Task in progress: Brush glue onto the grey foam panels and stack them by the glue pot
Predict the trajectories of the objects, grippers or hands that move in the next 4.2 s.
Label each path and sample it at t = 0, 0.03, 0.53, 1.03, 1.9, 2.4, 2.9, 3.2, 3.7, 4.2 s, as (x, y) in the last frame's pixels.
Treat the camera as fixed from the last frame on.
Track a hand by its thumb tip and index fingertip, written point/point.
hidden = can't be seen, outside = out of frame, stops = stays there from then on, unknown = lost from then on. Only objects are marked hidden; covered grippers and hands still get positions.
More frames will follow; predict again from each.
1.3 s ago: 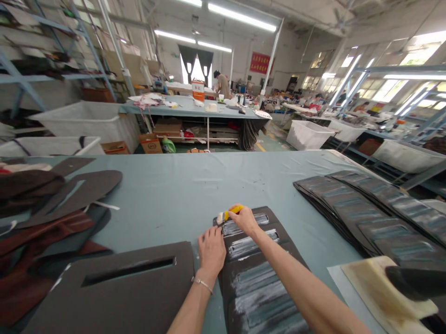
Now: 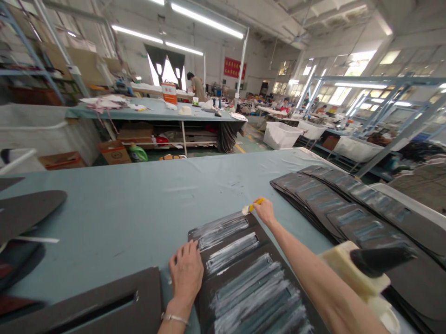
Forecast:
yellow-handled glue brush: (253, 206) (252, 205) (216, 211) (216, 236) (272, 227) outside outside outside (252, 261) (272, 247)
left hand: (197, 251)/(198, 242) (196, 251)/(198, 242) (197, 252)/(199, 242) (190, 261)/(195, 250) (202, 270)/(203, 261) unknown
right hand: (256, 204)/(254, 204) (256, 205)/(253, 204) (211, 215)/(208, 215) (221, 233)/(218, 233) (276, 227)/(273, 227) outside outside outside (254, 260)/(253, 259) (270, 246)/(269, 247)

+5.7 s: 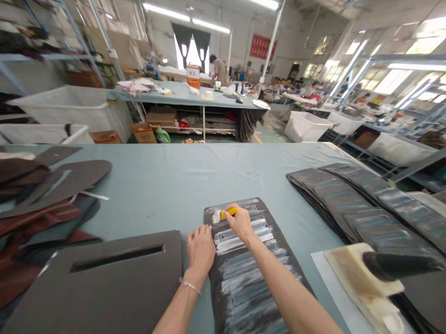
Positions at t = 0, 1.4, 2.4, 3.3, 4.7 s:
yellow-handled glue brush: (225, 214) (240, 213) (284, 226) (291, 233) (243, 276)
left hand: (209, 235)/(213, 227) (207, 237)/(212, 228) (209, 266)/(217, 255) (214, 277)/(220, 264) (221, 303)/(226, 291)
right hand: (231, 211)/(229, 212) (242, 211)/(241, 211) (283, 225)/(281, 225) (288, 232)/(285, 231) (249, 277)/(245, 274)

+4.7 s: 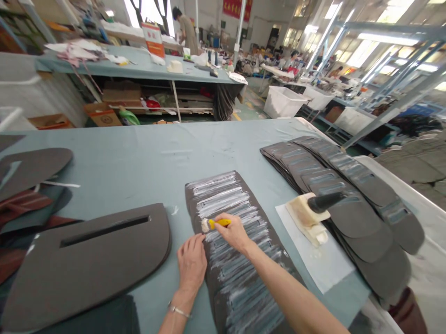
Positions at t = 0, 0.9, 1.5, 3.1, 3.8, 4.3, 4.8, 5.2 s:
yellow-handled glue brush: (216, 224) (274, 221) (290, 245) (299, 250) (303, 252) (304, 262) (339, 277) outside
large bunch of grey foam panels: (247, 274) (247, 274) (247, 274) (273, 314) (266, 279) (289, 333) outside outside
left hand: (202, 245)/(206, 238) (207, 266)/(212, 253) (201, 277)/(198, 266) unknown
right hand: (220, 223)/(218, 222) (273, 222)/(270, 221) (287, 246)/(284, 241) (296, 273)/(292, 257) (294, 274)/(294, 260) (300, 282)/(293, 270) (333, 299)/(327, 285) outside

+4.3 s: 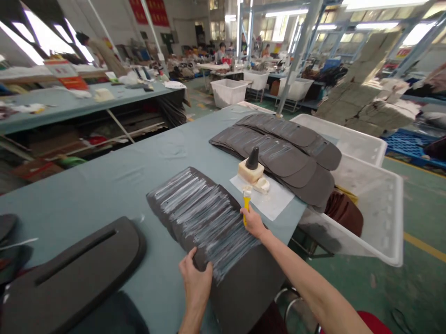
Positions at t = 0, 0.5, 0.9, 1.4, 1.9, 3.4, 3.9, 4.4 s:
yellow-handled glue brush: (247, 204) (262, 200) (325, 187) (333, 123) (271, 94) (205, 163) (198, 162) (306, 104)
large bunch of grey foam panels: (226, 243) (241, 240) (298, 223) (314, 151) (262, 128) (236, 135) stops
small bunch of grey foam panels: (178, 195) (178, 195) (178, 195) (178, 195) (178, 195) (185, 201) (179, 186) (277, 158)
left hand: (206, 259)/(194, 247) (215, 252)/(205, 238) (264, 232)/(257, 213) (299, 152)/(294, 138) (253, 115)/(246, 110) unknown
right hand: (247, 218)/(241, 212) (262, 215)/(256, 208) (321, 204)/(314, 195) (328, 136)/(325, 131) (270, 105)/(267, 101) (202, 178)/(200, 170) (201, 178)/(197, 172) (305, 122)/(301, 117)

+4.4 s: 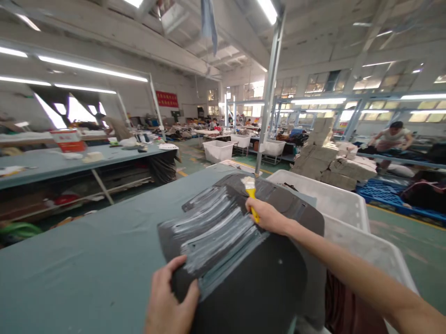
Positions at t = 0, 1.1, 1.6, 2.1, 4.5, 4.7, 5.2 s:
yellow-handled glue brush: (252, 198) (277, 198) (239, 263) outside hidden hidden hidden
small bunch of grey foam panels: (233, 255) (262, 228) (204, 226) stops
left hand: (207, 274)/(197, 255) (257, 250)/(255, 251) outside unknown
right hand: (254, 217)/(248, 212) (272, 204)/(271, 204) unknown

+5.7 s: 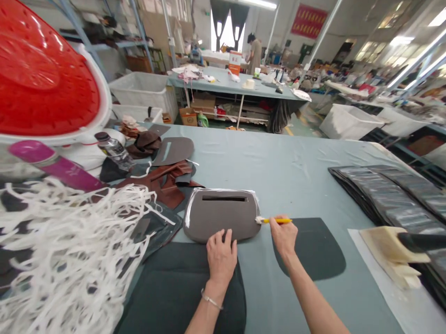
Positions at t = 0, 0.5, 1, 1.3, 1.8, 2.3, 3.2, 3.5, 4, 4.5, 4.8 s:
yellow-handled glue brush: (272, 221) (216, 243) (207, 205) (258, 203) (263, 201) (274, 213) (300, 221) (365, 247) (358, 240) (354, 238) (353, 236)
grey foam panel with slot: (222, 214) (222, 214) (222, 214) (222, 214) (222, 214) (219, 214) (264, 239) (290, 244) (300, 248) stops
left hand: (233, 241)/(232, 231) (191, 223)/(197, 216) (214, 230)/(211, 218) (216, 230)/(213, 216) (217, 229)/(213, 216) (261, 208)/(251, 205) (289, 238)/(289, 221) (284, 245)/(281, 239) (290, 250)/(279, 247) (285, 247)/(277, 247) (285, 247)/(279, 248)
right hand: (274, 216)/(272, 220) (221, 246)/(219, 245) (211, 206)/(210, 204) (251, 200)/(250, 202) (261, 200)/(260, 200) (269, 214)/(266, 208) (297, 218)/(290, 217) (350, 242)/(353, 243) (347, 242)/(346, 241) (341, 241)/(343, 239) (341, 241)/(343, 239)

